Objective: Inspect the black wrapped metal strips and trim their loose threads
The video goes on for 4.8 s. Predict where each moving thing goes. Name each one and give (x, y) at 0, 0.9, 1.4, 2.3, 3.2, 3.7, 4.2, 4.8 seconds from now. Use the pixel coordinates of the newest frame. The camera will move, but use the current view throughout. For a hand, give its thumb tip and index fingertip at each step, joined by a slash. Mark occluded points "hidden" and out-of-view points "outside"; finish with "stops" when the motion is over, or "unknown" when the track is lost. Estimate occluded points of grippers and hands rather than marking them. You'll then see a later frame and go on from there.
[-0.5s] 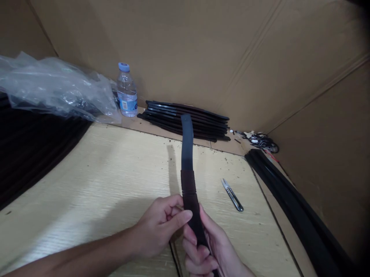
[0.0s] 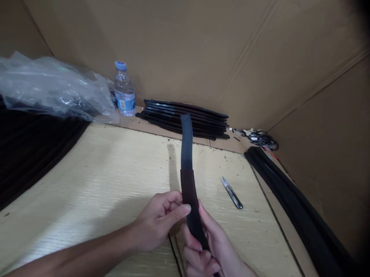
left hand: (192, 208)/(194, 215) (193, 210)/(188, 218) (192, 209)/(192, 221) (187, 202)/(185, 213) (193, 211)/(183, 214) (194, 214)/(183, 215) (194, 215)/(183, 216) (196, 213)/(191, 217)
right hand: (195, 200)/(196, 248) (195, 205)/(185, 227) (193, 203)/(181, 238) (196, 203)/(183, 226) (194, 207)/(193, 233) (194, 209)/(188, 223) (196, 210)/(187, 223) (196, 212)/(188, 233)

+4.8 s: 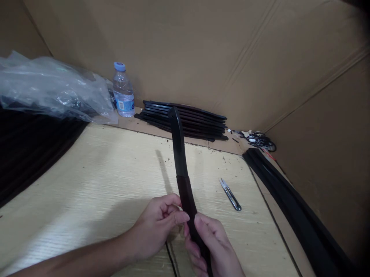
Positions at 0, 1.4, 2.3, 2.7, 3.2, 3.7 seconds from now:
curved black metal strip with brown wrapping: (188, 208) (192, 209) (194, 221) (195, 222) (193, 218) (192, 215)
thin dark brown cord: (171, 260) (169, 260) (167, 268) (168, 269) (168, 266) (168, 265)
left hand: (194, 215)/(189, 219) (195, 219)/(193, 223) (199, 234)/(193, 242) (199, 234)/(193, 242) (198, 228)/(194, 235) (196, 224)/(197, 228)
right hand: (194, 214)/(186, 236) (197, 205)/(193, 224) (199, 204)/(188, 198) (199, 204)/(188, 201) (199, 205)/(188, 196) (199, 204)/(189, 196)

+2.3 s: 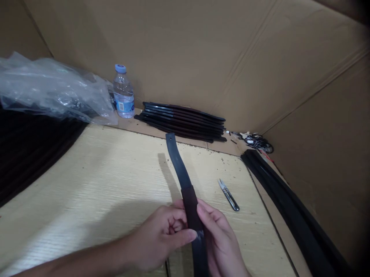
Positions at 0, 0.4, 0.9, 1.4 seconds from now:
left hand: (199, 234)/(192, 242) (199, 234)/(193, 242) (197, 229)/(194, 235) (196, 225)/(196, 228)

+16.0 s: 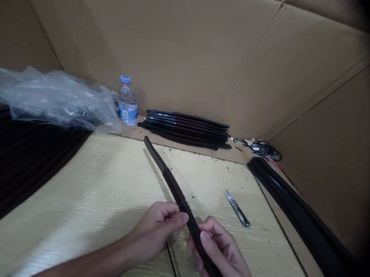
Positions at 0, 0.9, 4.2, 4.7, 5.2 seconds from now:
curved black metal strip with brown wrapping: (186, 211) (188, 213) (174, 201) stops
thin dark brown cord: (171, 260) outside outside hidden hidden
left hand: (191, 218)/(187, 234) (191, 218)/(186, 236) (187, 210)/(169, 215) (185, 209)/(168, 214) (183, 208)/(170, 214)

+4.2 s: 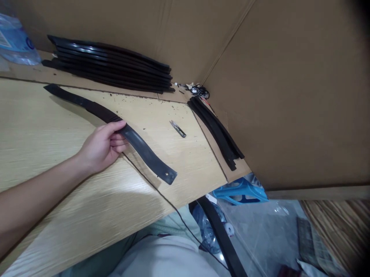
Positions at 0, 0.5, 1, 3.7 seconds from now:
thin dark brown cord: (176, 210) (189, 225) (204, 236) (151, 204)

